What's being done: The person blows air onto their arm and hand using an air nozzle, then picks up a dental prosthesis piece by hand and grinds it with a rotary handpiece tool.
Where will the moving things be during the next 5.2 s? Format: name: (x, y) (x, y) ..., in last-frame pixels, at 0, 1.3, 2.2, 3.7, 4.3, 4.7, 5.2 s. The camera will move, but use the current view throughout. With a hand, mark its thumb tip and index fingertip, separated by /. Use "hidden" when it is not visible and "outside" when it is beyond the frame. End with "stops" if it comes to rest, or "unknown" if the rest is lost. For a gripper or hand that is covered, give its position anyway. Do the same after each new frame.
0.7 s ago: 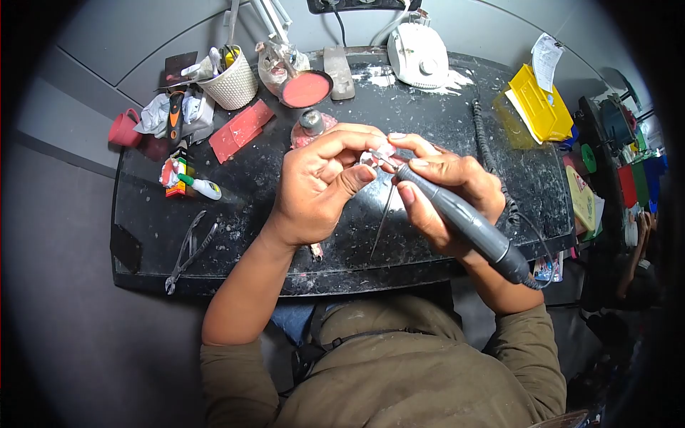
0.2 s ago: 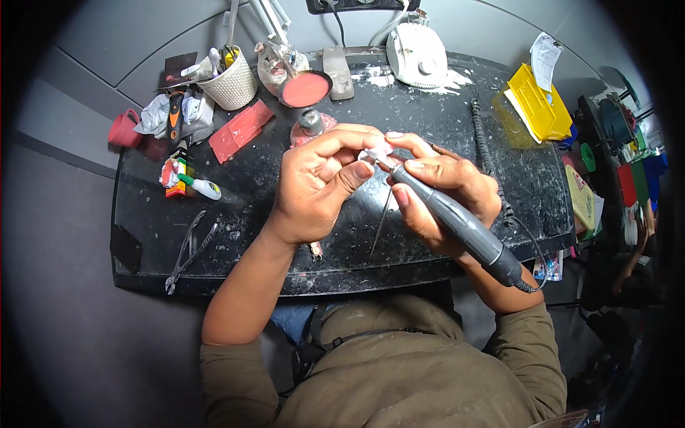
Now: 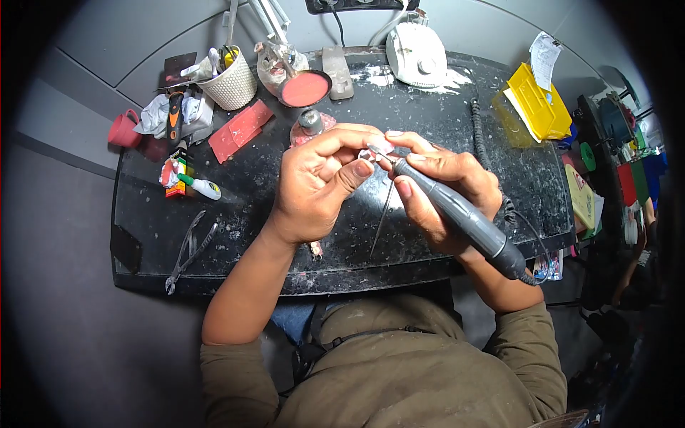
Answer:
gray rotary handpiece: (460, 214) (465, 217) (463, 218) (446, 222) stops
left hand: (371, 167)/(380, 146) (369, 166)/(375, 131) stops

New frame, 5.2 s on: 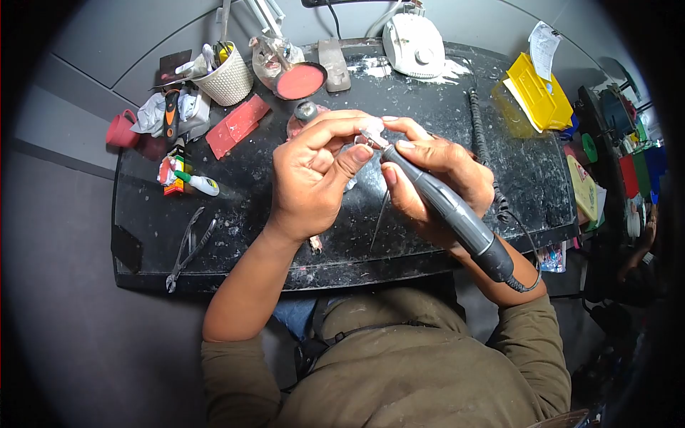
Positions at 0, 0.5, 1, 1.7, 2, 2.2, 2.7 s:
gray rotary handpiece: (449, 209) (447, 209) (446, 210) (465, 199) (465, 198) (470, 201) (467, 209)
small pink dental prosthesis: (369, 131) (368, 131) (370, 130) (371, 130) (370, 141) (373, 144) (371, 157)
left hand: (367, 150)/(373, 126) (366, 148)/(373, 126) (365, 146)/(371, 127) (363, 142)/(374, 127) (357, 139)/(376, 134) (361, 143)/(368, 139) (358, 147)/(366, 153)
right hand: (389, 173)/(403, 154) (390, 168)/(403, 153) (389, 169)/(403, 149) (399, 162)/(419, 147) (403, 161)/(412, 126) (400, 164)/(411, 139) (394, 171)/(406, 153)

